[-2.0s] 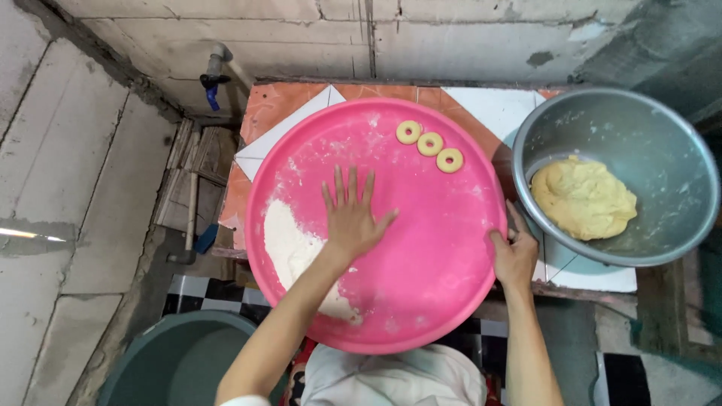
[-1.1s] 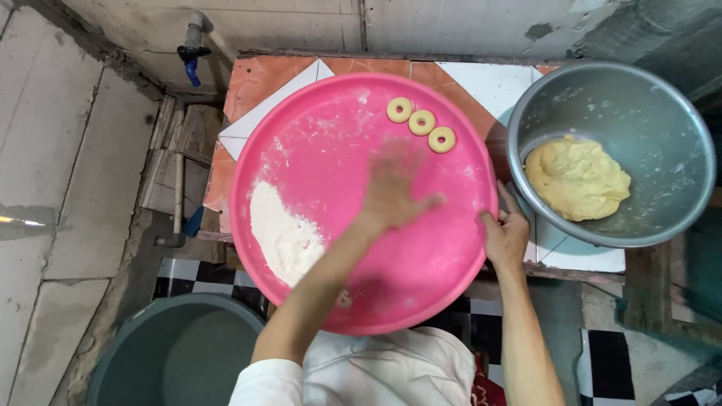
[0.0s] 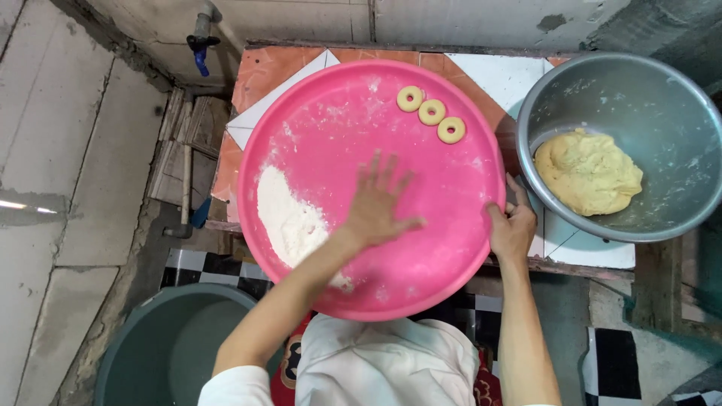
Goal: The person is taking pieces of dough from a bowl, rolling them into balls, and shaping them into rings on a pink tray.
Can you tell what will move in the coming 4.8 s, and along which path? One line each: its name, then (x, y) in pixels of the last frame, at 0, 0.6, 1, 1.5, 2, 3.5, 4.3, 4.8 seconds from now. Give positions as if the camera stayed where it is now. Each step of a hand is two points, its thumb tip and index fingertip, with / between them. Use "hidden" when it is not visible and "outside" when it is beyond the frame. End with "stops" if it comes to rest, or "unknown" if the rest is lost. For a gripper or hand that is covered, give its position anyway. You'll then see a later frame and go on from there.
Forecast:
left hand: (428, 228)/(416, 168) (409, 216)/(425, 179) (363, 193)/(367, 159) (371, 183)/(364, 144) (384, 192)/(358, 147) (433, 181)/(416, 134) (366, 189)/(369, 155) (398, 175)/(373, 141)

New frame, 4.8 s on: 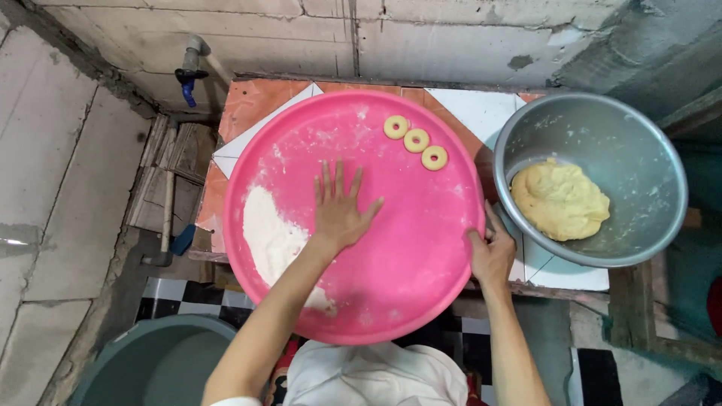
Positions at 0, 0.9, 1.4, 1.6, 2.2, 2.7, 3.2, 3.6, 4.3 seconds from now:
left hand: (385, 202)/(360, 169) (419, 207)/(402, 162) (431, 220)/(414, 168) (373, 213)/(354, 175) (366, 221)/(333, 171) (373, 193)/(351, 157) (405, 194)/(385, 151) (436, 258)/(429, 198) (451, 257)/(443, 196)
right hand: (467, 235)/(480, 202) (469, 234)/(483, 204) (470, 235)/(484, 204) (472, 232)/(488, 201) (467, 227)/(481, 195) (470, 229)/(482, 198) (459, 230)/(459, 215) (464, 230)/(469, 205) (464, 233)/(470, 203)

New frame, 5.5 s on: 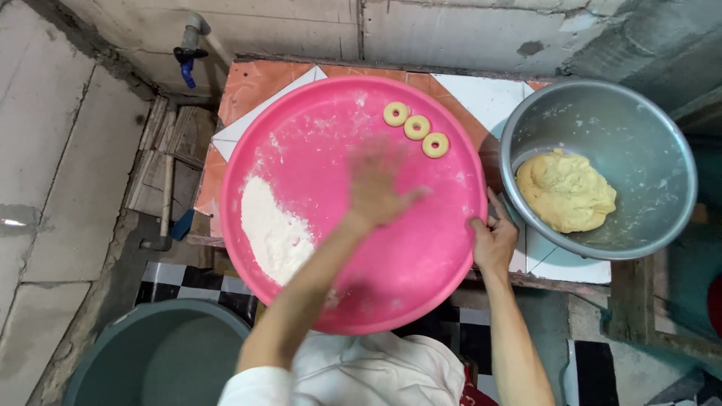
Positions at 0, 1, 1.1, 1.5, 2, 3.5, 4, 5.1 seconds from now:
left hand: (429, 196)/(409, 142) (427, 237)/(427, 198) (440, 216)/(438, 175) (416, 235)/(412, 193) (381, 230)/(370, 188) (368, 194)/(354, 166) (370, 176)/(352, 142) (393, 176)/(374, 141)

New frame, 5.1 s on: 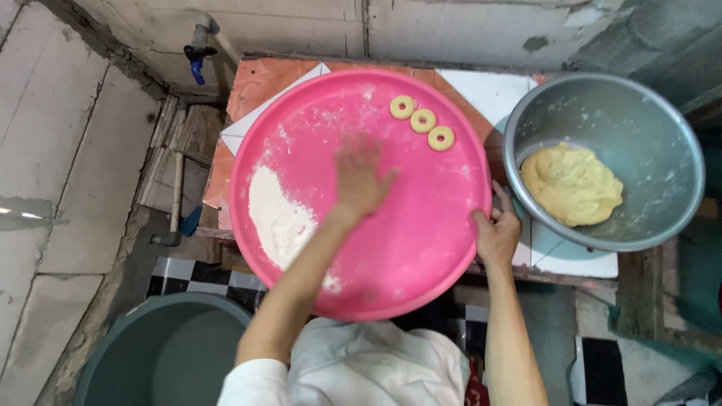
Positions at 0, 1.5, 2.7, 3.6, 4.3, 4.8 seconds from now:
left hand: (397, 169)/(378, 134) (441, 212)/(438, 170) (424, 217)/(421, 185) (385, 245)/(396, 198) (388, 225)/(397, 212) (362, 223)/(369, 176)
right hand: (473, 215)/(485, 182) (470, 213)/(477, 188) (466, 216)/(480, 183) (470, 213)/(483, 180) (467, 212)/(483, 179) (407, 224)/(418, 192)

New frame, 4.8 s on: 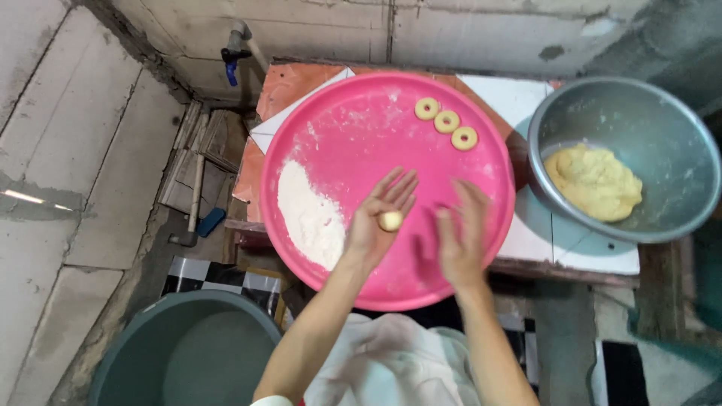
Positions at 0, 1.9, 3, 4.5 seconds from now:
small yellow dough ball: (390, 220) (424, 258) hidden (418, 264)
left hand: (396, 211)/(400, 168) (428, 233)/(429, 194) (385, 217)/(420, 214) (413, 248)/(424, 210)
right hand: (442, 210)/(453, 180) (467, 252)/(480, 178) (379, 249)/(395, 193) (413, 253)/(440, 190)

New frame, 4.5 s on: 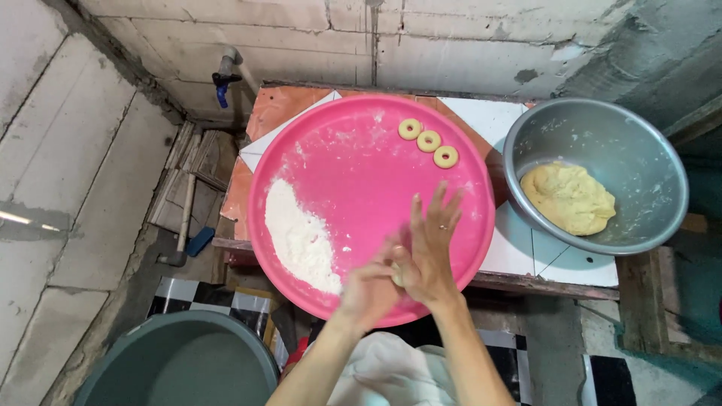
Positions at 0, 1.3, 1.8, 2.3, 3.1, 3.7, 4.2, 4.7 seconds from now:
small yellow dough ball: (398, 274) hidden hidden hidden (379, 262) hidden hidden (364, 236)
left hand: (394, 259)/(406, 223) (401, 211)/(405, 190) (414, 217)/(411, 197) (381, 239)/(419, 218) (333, 218)/(392, 192) (358, 252)/(404, 236) (388, 265)/(392, 219) (356, 218)/(373, 198)
right hand: (391, 262)/(414, 201) (384, 260)/(415, 200) (394, 243)/(416, 184) (367, 244)/(400, 187) (366, 251)/(392, 187) (349, 263)/(381, 208) (375, 255)/(380, 202) (399, 238)/(400, 204)

